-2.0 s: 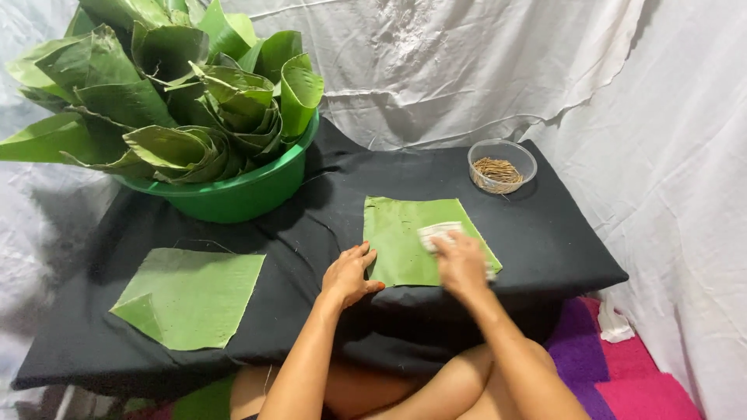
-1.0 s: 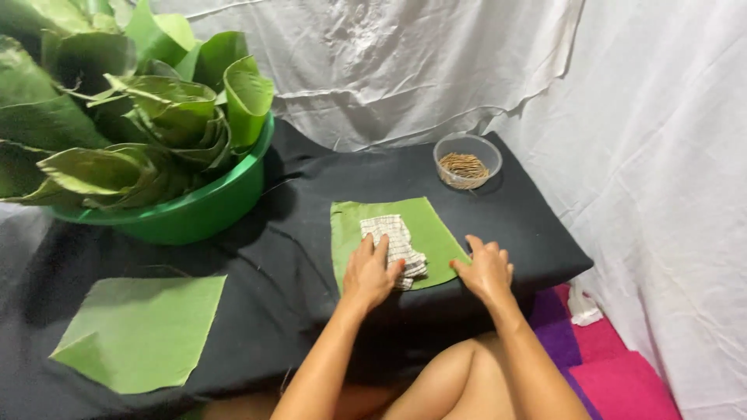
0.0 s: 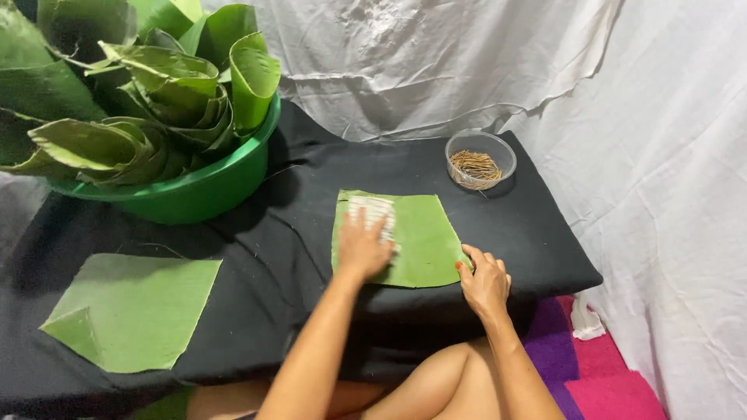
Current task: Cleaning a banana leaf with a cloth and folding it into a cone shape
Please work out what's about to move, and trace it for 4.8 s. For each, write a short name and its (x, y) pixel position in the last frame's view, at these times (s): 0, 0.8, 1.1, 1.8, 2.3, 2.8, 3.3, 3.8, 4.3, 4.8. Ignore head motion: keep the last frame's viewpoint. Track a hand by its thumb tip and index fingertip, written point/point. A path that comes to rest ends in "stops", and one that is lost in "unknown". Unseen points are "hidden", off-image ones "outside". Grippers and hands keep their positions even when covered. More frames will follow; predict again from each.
green banana leaf piece: (399, 239) (392, 242) (390, 241) (398, 232) (413, 260) (391, 236) (397, 258) (395, 261) (387, 259) (393, 256)
white checked cloth: (372, 222) (398, 250) (416, 260) (496, 242) (511, 259) (511, 259) (452, 223) (378, 226) (410, 244) (485, 225)
left hand: (390, 243)/(385, 221) (416, 272)/(409, 249) (380, 247)/(375, 222) (346, 252)/(344, 248) (363, 270)/(358, 263) (336, 228)/(339, 214) (341, 258)/(336, 227) (341, 258)/(332, 224) (342, 256)/(331, 224) (340, 255)/(339, 218)
right hand: (459, 266)/(464, 250) (459, 266)/(463, 251) (453, 261)/(459, 243) (501, 253)/(490, 239) (434, 237)/(428, 203) (451, 266)/(437, 256) (460, 245)/(450, 222) (383, 247)/(374, 232) (420, 271)/(403, 253) (491, 247)/(478, 229)

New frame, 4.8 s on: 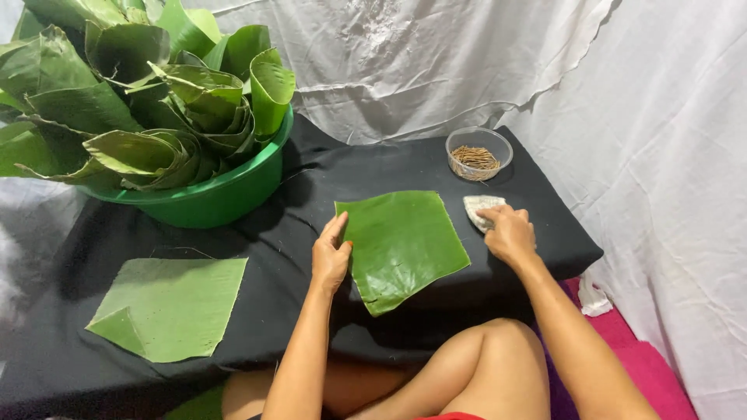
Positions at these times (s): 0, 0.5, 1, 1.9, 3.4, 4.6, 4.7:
white checked cloth: (484, 213) (413, 240) (413, 240) (412, 222) (407, 231) (415, 238) (403, 242)
left hand: (351, 248)/(348, 213) (354, 256)/(354, 220) (369, 244)/(366, 218) (422, 247)/(421, 214) (429, 250)/(418, 224) (434, 263)/(425, 234) (421, 266)/(413, 237)
right hand: (492, 234)/(478, 218) (451, 234)/(459, 217) (453, 235)/(455, 231) (455, 237)/(448, 226) stops

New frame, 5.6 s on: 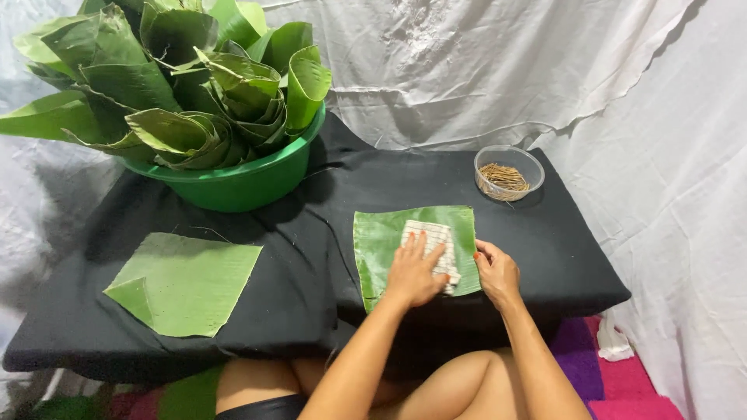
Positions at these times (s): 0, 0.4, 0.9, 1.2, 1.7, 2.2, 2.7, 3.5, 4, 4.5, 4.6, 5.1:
green banana leaf piece: (416, 254) (417, 255) (415, 254) (416, 254) (414, 253) (413, 252) (416, 255) (417, 251) (423, 240) (418, 240) (414, 235) (410, 234)
white checked cloth: (431, 252) (387, 243) (412, 248) (383, 238) (438, 247) (402, 238) (434, 253) (512, 242) (517, 248) stops
left hand: (447, 277)/(441, 248) (408, 264)/(396, 237) (430, 272)/(424, 245) (405, 256)/(394, 230) (456, 271)/(450, 243) (426, 255)/(413, 229) (370, 249)/(359, 224) (368, 248)/(373, 238) (362, 236)/(382, 227) (352, 247)/(363, 229) (349, 238)/(345, 221) (367, 236)/(334, 239)
right hand: (476, 257)/(472, 243) (476, 258)/(472, 243) (476, 257)/(472, 242) (476, 257)/(471, 242) (476, 255)/(472, 242) (474, 255)/(470, 241) (479, 256)/(475, 235) (499, 263)/(505, 240) (490, 229)/(500, 223) (491, 250)/(478, 243) (499, 249)/(480, 247) (488, 254)/(477, 244)

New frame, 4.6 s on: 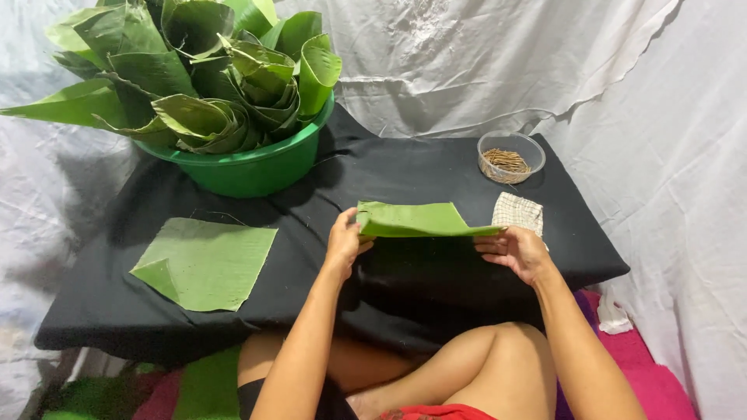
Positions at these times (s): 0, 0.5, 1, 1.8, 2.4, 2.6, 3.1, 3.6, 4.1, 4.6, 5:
green banana leaf piece: (420, 220) (416, 220) (423, 254) (423, 245) (417, 253) (421, 258) (422, 260) (425, 257) (430, 248) (440, 241) (437, 243)
left hand: (357, 224)/(353, 209) (375, 222)/(342, 227) (377, 240)/(353, 209) (376, 236)/(384, 217) (376, 241)/(392, 220) (380, 246)/(392, 220) (386, 238)/(391, 227) (381, 239)/(388, 218) (386, 238)/(389, 221) (392, 242)/(393, 226) (395, 253)/(399, 237)
right hand: (503, 233)/(484, 231) (492, 237)/(481, 228) (473, 245)/(475, 223) (470, 242)/(474, 231) (429, 237)/(429, 230) (434, 236)/(433, 227) (447, 246)/(438, 247) (464, 231)/(470, 215) (469, 225)/(456, 215) (479, 222)/(464, 207) (468, 237)/(469, 222)

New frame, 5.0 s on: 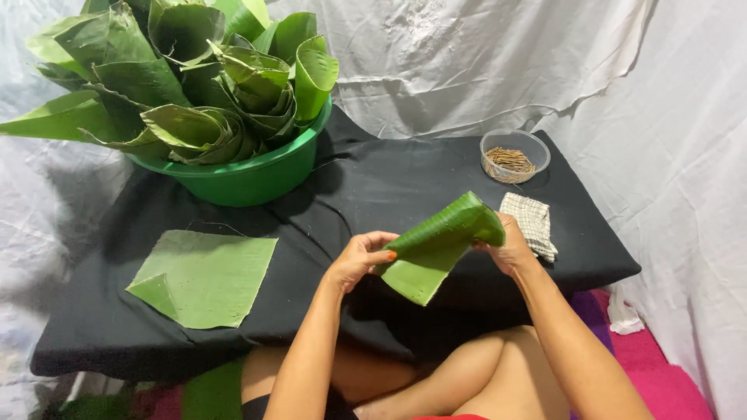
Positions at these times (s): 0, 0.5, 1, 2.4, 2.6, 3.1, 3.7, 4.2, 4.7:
green banana leaf piece: (438, 243) (434, 233) (443, 211) (424, 228) (423, 231) (420, 213) (422, 224) (413, 226) (418, 220)
left hand: (395, 256)/(398, 238) (394, 248)/(399, 232) (412, 256)/(405, 230) (421, 251)/(375, 189) (416, 248)/(396, 195) (419, 237)/(408, 227) (427, 249)/(420, 225) (420, 230)/(404, 205) (426, 235)/(411, 221)
right hand: (469, 235)/(470, 220) (490, 195)/(471, 193) (445, 217)/(455, 201) (440, 269)/(426, 225) (430, 275)/(424, 237) (438, 254)/(442, 222) (457, 256)/(447, 239) (455, 245)/(445, 228) (455, 255)/(447, 232)

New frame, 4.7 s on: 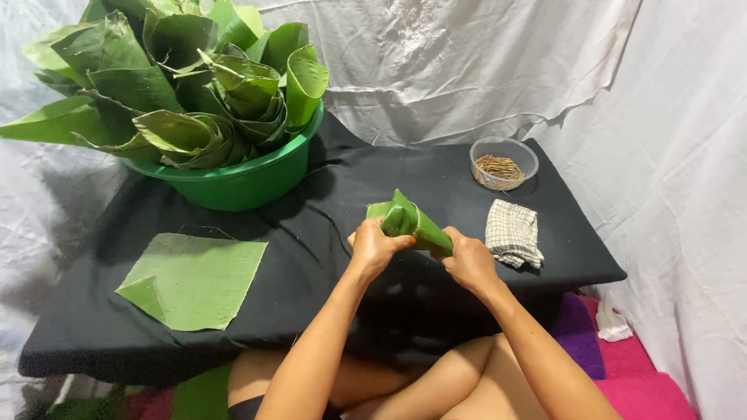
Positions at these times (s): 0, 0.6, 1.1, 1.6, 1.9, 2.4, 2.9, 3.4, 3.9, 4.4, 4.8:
green banana leaf piece: (411, 226) (425, 218) (450, 187) (451, 169) (451, 172) (447, 173) (443, 173) (446, 168) (452, 172) stops
left hand: (418, 241)/(404, 228) (423, 228)/(409, 220) (451, 192)/(437, 184) (449, 175)/(436, 170) (444, 177)/(432, 175) (443, 180)/(433, 177) (444, 181)/(433, 175) (447, 178)/(438, 172) (441, 174)/(432, 175) (445, 180)/(438, 174) (449, 179)/(442, 171)
right hand: (447, 262)/(440, 239) (453, 233)/(455, 215) (501, 192)/(504, 184) (508, 171)/(512, 160) (490, 194)/(489, 194) (497, 187)/(492, 187) (462, 181)/(457, 179) (458, 182)/(454, 178) (456, 187)/(455, 181) stops

